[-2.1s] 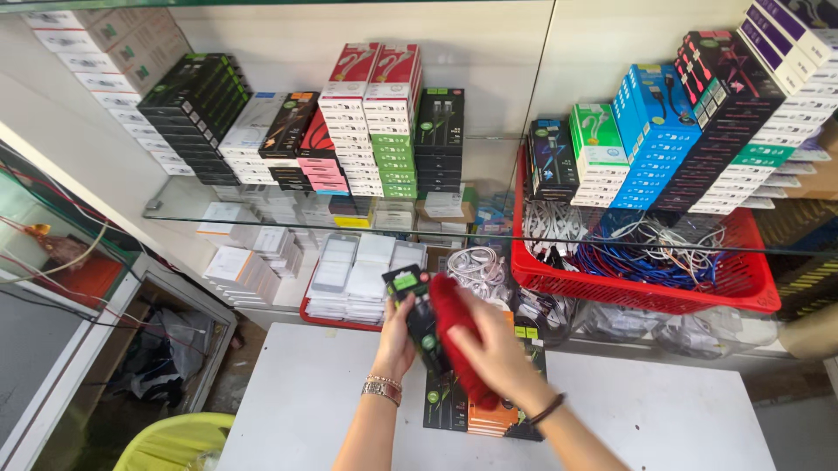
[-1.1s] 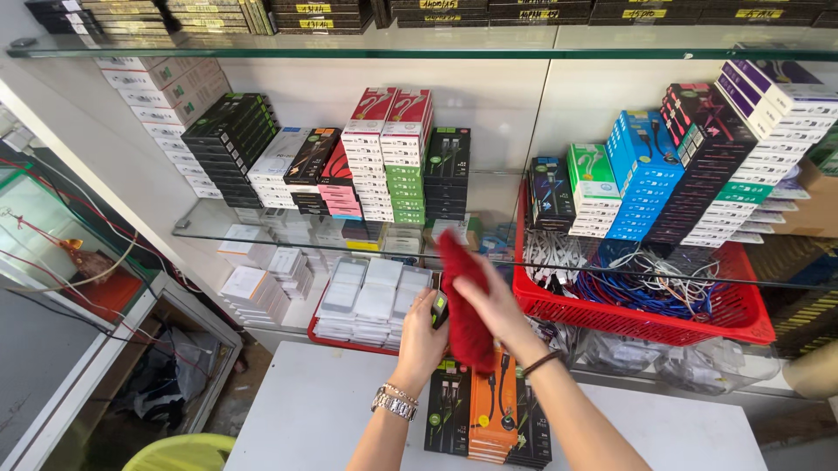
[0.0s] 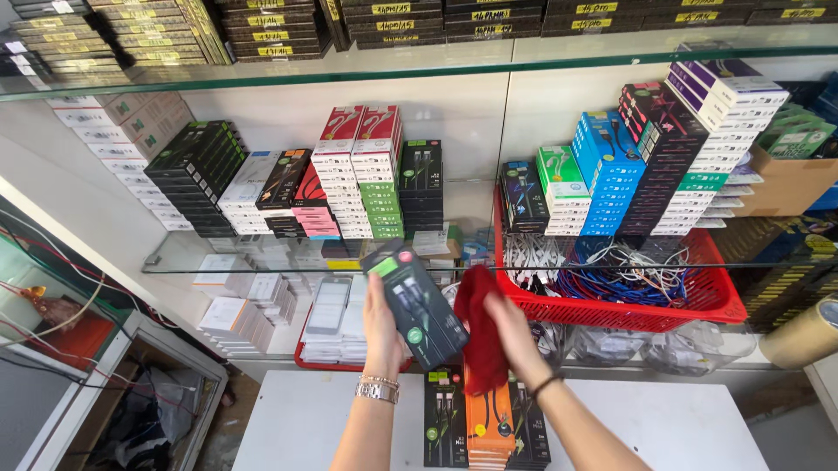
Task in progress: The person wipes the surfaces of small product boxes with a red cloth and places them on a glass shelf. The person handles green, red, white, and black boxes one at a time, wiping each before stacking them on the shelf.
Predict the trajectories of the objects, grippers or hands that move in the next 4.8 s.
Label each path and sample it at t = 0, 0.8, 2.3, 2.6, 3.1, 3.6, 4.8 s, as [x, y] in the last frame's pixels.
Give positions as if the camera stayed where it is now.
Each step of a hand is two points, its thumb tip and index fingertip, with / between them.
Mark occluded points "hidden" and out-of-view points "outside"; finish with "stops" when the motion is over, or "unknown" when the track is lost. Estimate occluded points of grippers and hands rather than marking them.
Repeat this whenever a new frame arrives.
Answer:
red cloth: [482, 332] [499, 396] [483, 382] [450, 362] [472, 307] [453, 311] [456, 376]
black cable box with green label: [416, 305] [441, 282] [419, 160] stops
black cable box with green label: [444, 419] [444, 419] [444, 416] [411, 348] [427, 327] [418, 315] [437, 306]
left hand: [386, 274]/[398, 268] [427, 236]/[411, 222] [449, 402]/[420, 395] [403, 325]/[406, 315] [437, 322]/[432, 320] [430, 314]/[418, 302] [418, 272]/[400, 264]
right hand: [486, 296]/[470, 279] [464, 323]/[470, 290] [485, 395]/[485, 350] [453, 363]/[449, 322] [467, 281]/[462, 274] [454, 277]/[451, 265] [451, 282]/[433, 298]

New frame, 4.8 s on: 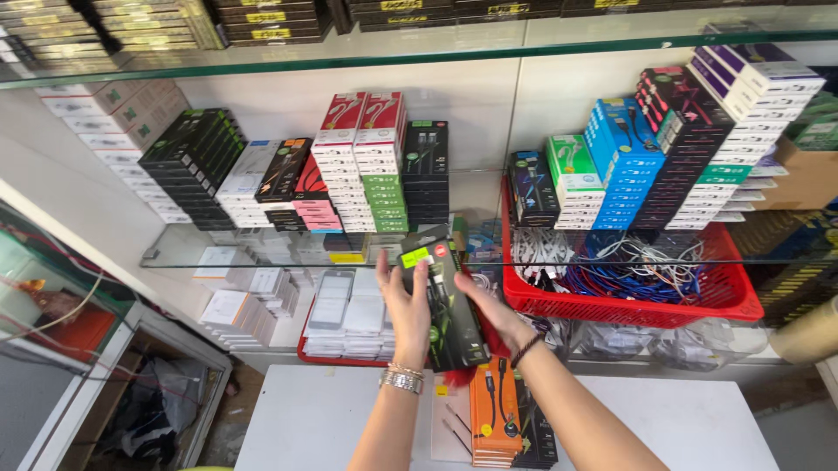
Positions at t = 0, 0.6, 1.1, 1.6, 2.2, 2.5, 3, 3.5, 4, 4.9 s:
red cloth: [463, 373] [509, 378] [509, 378] [509, 378] [486, 373] [441, 336] [450, 307] [466, 314] [469, 349] [498, 373]
black cable box with green label: [445, 304] [437, 275] [429, 147] [423, 142] stops
white cable box with yellow sticker: [452, 421] [452, 421] [452, 421] [452, 421] [451, 417] [421, 327] [425, 310] [428, 301] [425, 289] [433, 259]
left hand: [424, 266]/[405, 257] [425, 231]/[422, 229] [428, 214]/[428, 177] [435, 261]/[434, 260] [459, 394]/[438, 388] [406, 309]/[423, 300] [436, 312]/[433, 299] [417, 276]/[407, 265] [404, 266]/[387, 261] [426, 244]/[417, 238]
right hand: [458, 276]/[439, 292] [480, 318]/[480, 282] [449, 188]/[457, 164] [464, 288]/[467, 266] [498, 396]/[485, 347] [440, 348]/[448, 302] [442, 280]/[442, 258] [452, 282]/[436, 288] [464, 299]/[441, 311] [477, 320]/[482, 286]

